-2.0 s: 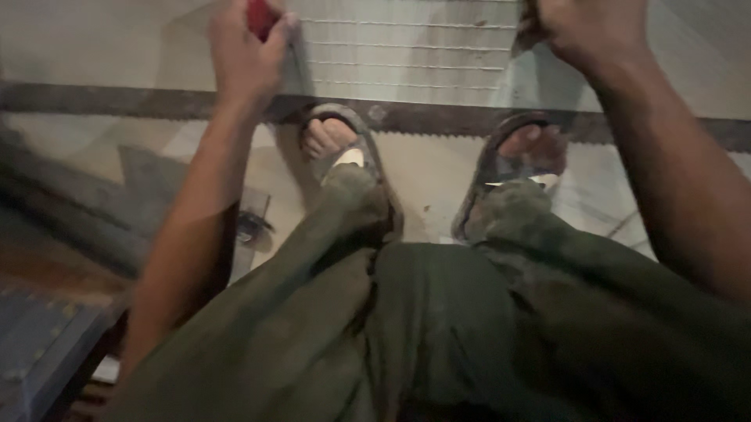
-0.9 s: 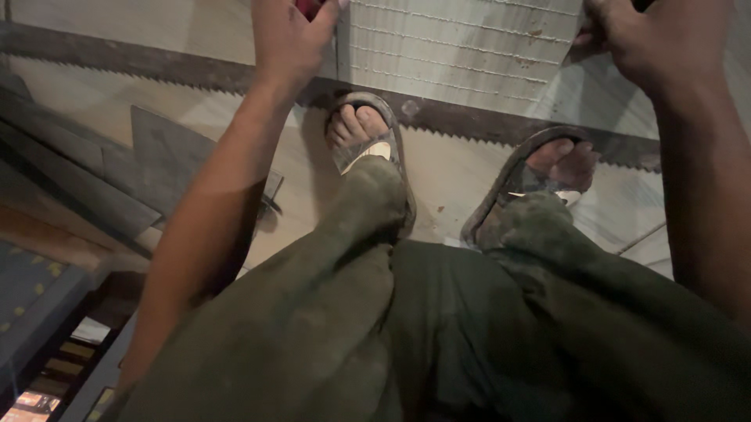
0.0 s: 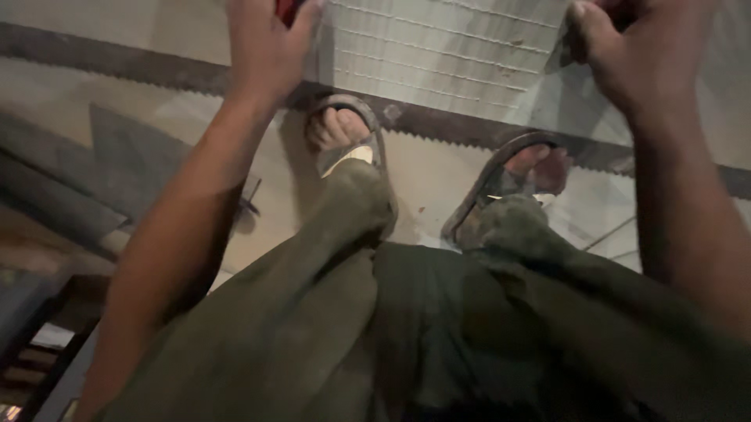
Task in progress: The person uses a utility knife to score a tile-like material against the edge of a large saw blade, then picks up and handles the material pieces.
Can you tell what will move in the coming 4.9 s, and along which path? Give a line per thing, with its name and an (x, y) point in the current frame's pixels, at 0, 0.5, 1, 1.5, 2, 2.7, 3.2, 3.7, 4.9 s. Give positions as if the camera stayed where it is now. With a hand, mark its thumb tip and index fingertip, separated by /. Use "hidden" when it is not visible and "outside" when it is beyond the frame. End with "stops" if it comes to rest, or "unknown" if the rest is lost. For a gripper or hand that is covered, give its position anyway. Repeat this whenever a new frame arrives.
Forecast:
red utility knife: (285, 9) (376, 95) (356, 91) (349, 95) (400, 112) (512, 139) (477, 51) (466, 121) (489, 128)
grey tile with ridged lines: (440, 45) (443, 1) stops
left hand: outside (377, 114)/(375, 98) (351, 152)/(309, 94) (352, 155)/(312, 97) (348, 151)/(310, 96) (338, 139)/(311, 88) (495, 63)/(489, 84) (446, 130)/(444, 120) (462, 130)/(462, 119)
right hand: (589, 10)/(594, 13) (394, 130)/(382, 85) (382, 104)/(386, 93) (374, 109)/(379, 100) (428, 124)/(429, 116) (530, 154)/(538, 146) (562, 131)/(560, 95) (574, 145)/(589, 167) (570, 148)/(594, 164)

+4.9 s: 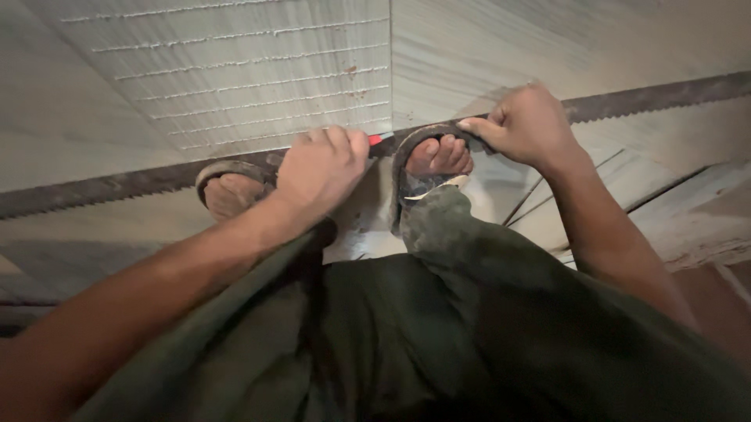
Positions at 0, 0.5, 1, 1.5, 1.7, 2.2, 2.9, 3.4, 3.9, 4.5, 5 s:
red utility knife: (373, 141) (375, 142) (310, 160) (96, 117) (109, 111) (68, 77) (30, 56) (59, 91) (126, 168) (158, 173) (157, 181)
grey tile with ridged lines: (258, 61) (258, 61) (258, 61) (258, 61) (261, 68) (257, 72) (251, 59) (270, 85) stops
long rusty saw blade: (378, 147) (378, 147) (378, 147) (378, 147) (378, 147) (378, 147) (378, 147) (378, 147) (378, 147) (318, 158) (310, 151)
left hand: (348, 153)/(343, 142) (346, 160)/(343, 154) (277, 182)/(270, 176) (121, 128)/(94, 109) (132, 125)/(116, 104) (115, 77)/(99, 83) (62, 46)/(28, 35) (100, 77)/(79, 74) (156, 178)/(119, 168) (168, 202)/(139, 178) (165, 200)/(136, 183)
right hand: (465, 127)/(494, 133) (469, 126)/(499, 131) (468, 129)/(498, 134) (463, 122)/(479, 118) (408, 115)/(407, 57) (388, 50)/(396, 29) (397, 4)/(393, 3) (406, 55)/(406, 30) (483, 155)/(488, 114) (480, 142)/(491, 113) (478, 139)/(492, 109)

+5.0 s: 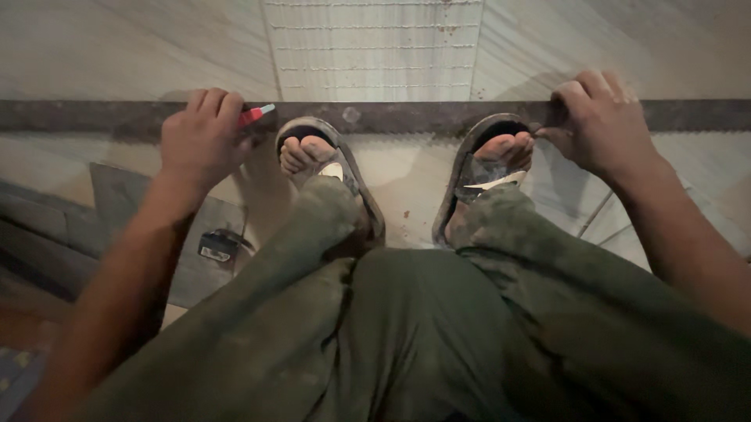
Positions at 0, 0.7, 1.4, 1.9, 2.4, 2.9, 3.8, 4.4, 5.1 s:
red utility knife: (251, 116) (259, 134) (261, 123) (264, 124) (257, 120) (253, 126) (260, 119) (262, 115) (275, 79)
left hand: (249, 140)/(237, 108) (252, 145)/(242, 115) (260, 143)/(249, 107) (258, 139)/(250, 106) (264, 145)/(250, 110) (270, 147)/(243, 116) (269, 138)/(251, 103) (267, 143)/(252, 104) (266, 93)/(269, 45)
right hand: (543, 137)/(560, 104) (546, 138)/(563, 103) (551, 137)/(563, 102) (555, 138)/(564, 111) (549, 137)/(558, 108) (545, 126)/(563, 115) (547, 138)/(556, 105) (546, 138)/(554, 102) (498, 61)/outside

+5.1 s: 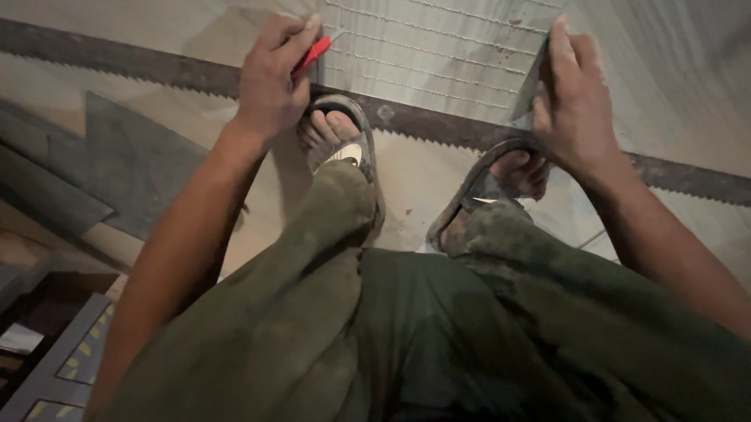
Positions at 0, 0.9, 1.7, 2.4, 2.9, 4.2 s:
red utility knife: (313, 54) (347, 65) (349, 94) (351, 103) (458, 128) (458, 129)
grey tile with ridged lines: (437, 41) (437, 4) stops
left hand: (300, 66)/(316, 17) (353, 70)/(362, 62) (336, 141)/(308, 87) (337, 142)/(308, 89) (331, 141)/(305, 92) (444, 145)/(438, 128)
right hand: (543, 92)/(563, 24) (484, 122)/(490, 68) (376, 106)/(383, 101) (379, 124)/(382, 112) (491, 144)/(491, 139) (499, 134)/(536, 145)

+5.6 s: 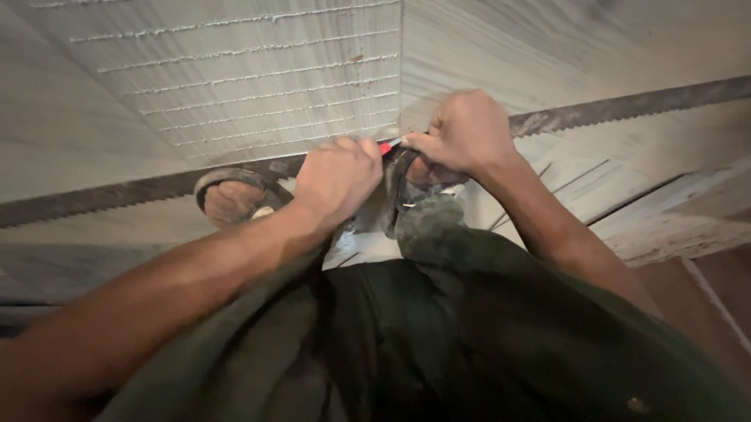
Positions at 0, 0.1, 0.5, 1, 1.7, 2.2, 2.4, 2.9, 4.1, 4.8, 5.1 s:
red utility knife: (384, 149) (384, 147) (320, 157) (379, 146) (376, 150) (292, 165) (248, 178) (242, 215) (253, 164) (411, 142) (426, 122)
grey tile with ridged lines: (258, 64) (258, 64) (258, 64) (258, 64) (258, 64) (258, 64) (258, 64) (258, 64) (258, 64) (258, 64) (268, 84)
left hand: (357, 161)/(352, 158) (357, 163)/(352, 160) (299, 173)/(291, 173) (354, 161)/(347, 159) (353, 163)/(348, 161) (267, 181)/(261, 181) (235, 193)/(227, 184) (254, 214)/(245, 205) (254, 222)/(193, 175) (226, 212)/(178, 181) (215, 173)/(152, 137)
right hand: (410, 141)/(440, 140) (407, 142)/(441, 139) (405, 144)/(442, 145) (403, 143)/(442, 148) (405, 144)/(444, 146) (408, 142)/(442, 147) (405, 143)/(441, 146) (284, 212)/(252, 181) (300, 172)/(295, 159) (423, 165)/(445, 148) (422, 132)/(423, 106)

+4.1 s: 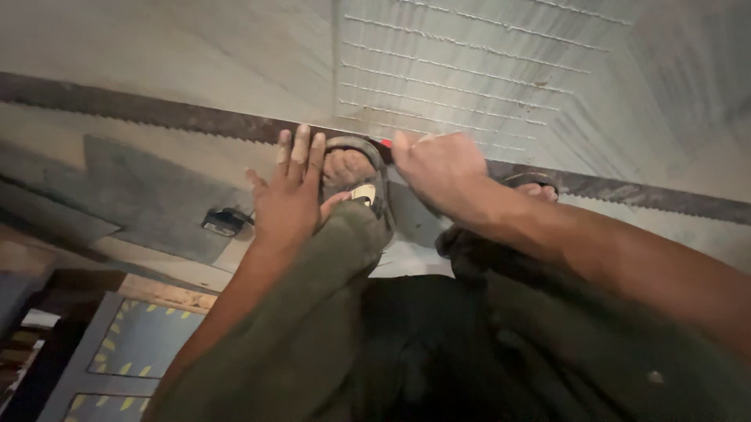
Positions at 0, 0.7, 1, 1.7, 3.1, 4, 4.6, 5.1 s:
red utility knife: (387, 143) (527, 173) (572, 158) (606, 155) outside hidden hidden hidden
grey tile with ridged lines: (464, 59) (464, 59) (453, 76) (472, 52) (531, 305) (498, 227) (491, 180) (491, 146)
thin grey tile strip: hidden hidden hidden hidden hidden (537, 126) (514, 73) (468, 8)
left hand: (349, 197)/(319, 135) (341, 178)/(321, 134) (358, 139)/(324, 88) (349, 93)/(336, 29) (593, 336)/(601, 324) (400, 198)/(408, 177) (336, 132)/(322, 125) (323, 102)/(313, 104)
right hand: (418, 165)/(419, 152) (525, 197)/(552, 189) (554, 166)/(564, 145) (579, 165)/(591, 119) (601, 305)/(601, 280) (662, 131)/(623, 136) (683, 53)/(641, 71) (670, 8)/(640, 33)

